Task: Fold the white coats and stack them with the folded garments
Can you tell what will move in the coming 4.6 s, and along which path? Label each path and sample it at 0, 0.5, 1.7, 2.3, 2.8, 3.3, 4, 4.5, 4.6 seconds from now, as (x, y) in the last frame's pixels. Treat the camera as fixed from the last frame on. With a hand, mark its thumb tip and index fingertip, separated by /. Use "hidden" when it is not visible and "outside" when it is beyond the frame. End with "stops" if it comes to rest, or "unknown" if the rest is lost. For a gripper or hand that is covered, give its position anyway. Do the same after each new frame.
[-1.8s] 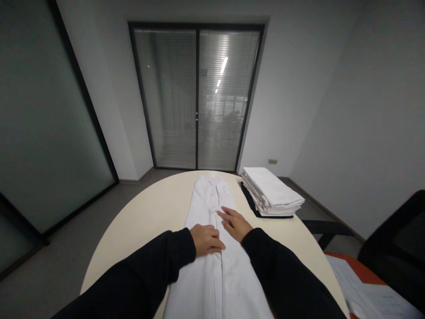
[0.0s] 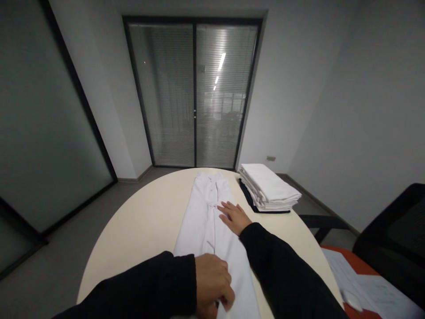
white coat: (212, 236) (213, 235) (213, 235) (210, 234) (210, 232) (208, 232) (204, 231) stops
left hand: (216, 314)/(222, 309) outside outside/(253, 318) (206, 214)/(212, 208) (208, 203)/(211, 204) (208, 205)/(207, 204) (204, 206)/(205, 204) (207, 213)/(208, 200) (208, 211)/(208, 201)
right hand: (221, 216)/(218, 207) (221, 218)/(221, 206) (223, 222)/(216, 207) (222, 227)/(215, 211) (223, 228)/(216, 211) (213, 234)/(211, 220) (208, 265)/(206, 262) (203, 262)/(199, 249) (203, 268)/(199, 251)

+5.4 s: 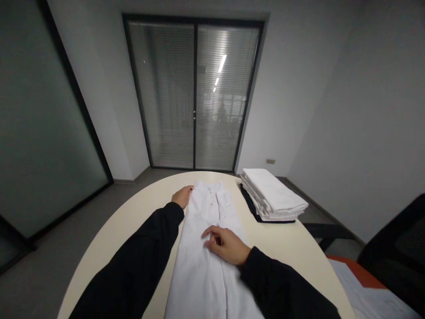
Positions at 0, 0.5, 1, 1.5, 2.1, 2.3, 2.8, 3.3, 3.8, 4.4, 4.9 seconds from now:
white coat: (205, 241) (206, 239) (206, 238) (206, 240) (209, 250) (208, 253) (212, 256) (212, 256) (211, 255) (213, 255) (213, 246)
left hand: (191, 192)/(194, 187) (191, 188)/(193, 189) (189, 183)/(190, 183) (192, 186)/(192, 182) (207, 228)/(207, 215) (208, 230)/(207, 216) (212, 236)/(218, 220) (213, 242)/(221, 234) (210, 239)/(217, 237) (211, 241)/(218, 236) (211, 238)/(218, 229)
right hand: (207, 245)/(204, 239) (208, 250)/(201, 238) (209, 251)/(200, 239) (209, 250)/(201, 239) (218, 230)/(214, 217) (219, 228)/(218, 227) (223, 235)/(216, 223) (220, 236)/(223, 216) (220, 234)/(223, 216) (223, 225)/(220, 213) (222, 215)/(221, 205)

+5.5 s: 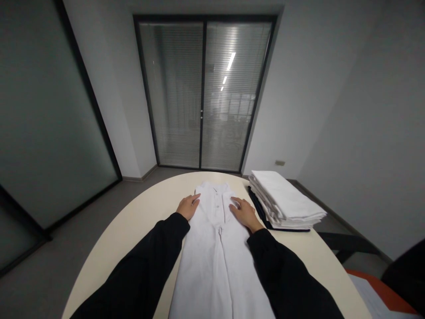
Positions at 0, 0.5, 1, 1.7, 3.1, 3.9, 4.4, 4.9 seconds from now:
white coat: (216, 245) (216, 245) (220, 263) (221, 280) (220, 275) (223, 279) stops
left hand: (198, 201)/(200, 195) (201, 196)/(201, 194) (201, 215)/(196, 199) (200, 242)/(200, 214) (195, 220)/(195, 215) unknown
right hand: (232, 206)/(232, 199) (236, 196)/(237, 192) (245, 222)/(241, 216) (248, 251)/(242, 231) (244, 242)/(240, 234) (250, 245)/(242, 231) (248, 249)/(240, 230) (248, 234)/(246, 229)

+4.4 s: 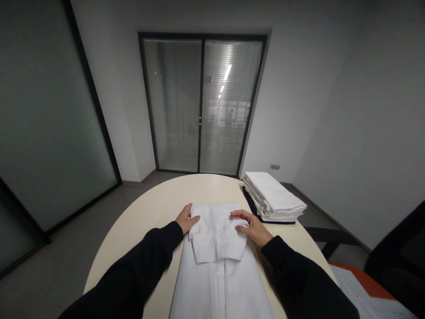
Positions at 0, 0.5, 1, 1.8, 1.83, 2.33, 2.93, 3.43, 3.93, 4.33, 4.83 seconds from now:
left hand: (200, 217)/(193, 205) (199, 221)/(189, 208) (197, 222)/(190, 206) (200, 230)/(201, 216) (200, 231)/(201, 217) (198, 212)/(195, 214) (197, 206)/(194, 216) (196, 216)/(197, 213) (197, 206)/(200, 207) (201, 210)/(203, 207) (203, 210)/(205, 208)
right hand: (237, 229)/(232, 215) (238, 217)/(237, 215) (233, 224)/(239, 217) (242, 230)/(234, 219) (242, 231)/(234, 220) (239, 235)/(234, 212) (243, 241)/(234, 222) (239, 211)/(238, 202) (237, 220)/(232, 205) (239, 223)/(233, 206) (238, 217)/(232, 202)

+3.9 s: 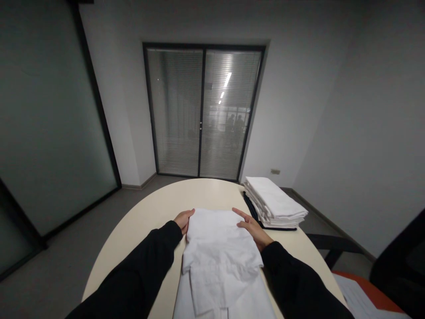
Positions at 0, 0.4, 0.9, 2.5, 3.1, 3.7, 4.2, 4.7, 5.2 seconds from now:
white coat: (220, 261) (220, 261) (220, 260) (225, 260) (223, 250) (221, 242) (222, 242) (222, 243) (222, 248)
left hand: (197, 211)/(200, 212) (201, 215)/(203, 211) (203, 215)/(205, 212) (201, 229)/(196, 220) (201, 224)/(192, 206) (201, 231)/(201, 218) (194, 261)/(206, 238) (200, 241)/(204, 240) (198, 234)/(201, 232)
right hand: (237, 226)/(232, 210) (240, 228)/(233, 211) (238, 222)/(232, 207) (245, 243)/(238, 216) (242, 244)/(236, 218) (241, 230)/(235, 215) (242, 236)/(235, 229) (245, 245)/(234, 232) (252, 260)/(236, 243)

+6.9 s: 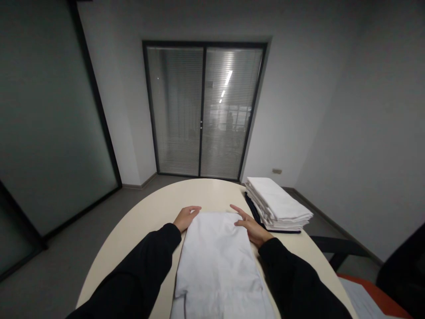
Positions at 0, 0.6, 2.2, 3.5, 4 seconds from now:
left hand: (200, 211)/(201, 210) (201, 219)/(200, 206) (201, 215)/(197, 206) (201, 218)/(198, 207) (199, 221)/(195, 209)
right hand: (236, 224)/(231, 206) (237, 228)/(230, 209) (237, 213)/(234, 210) unknown

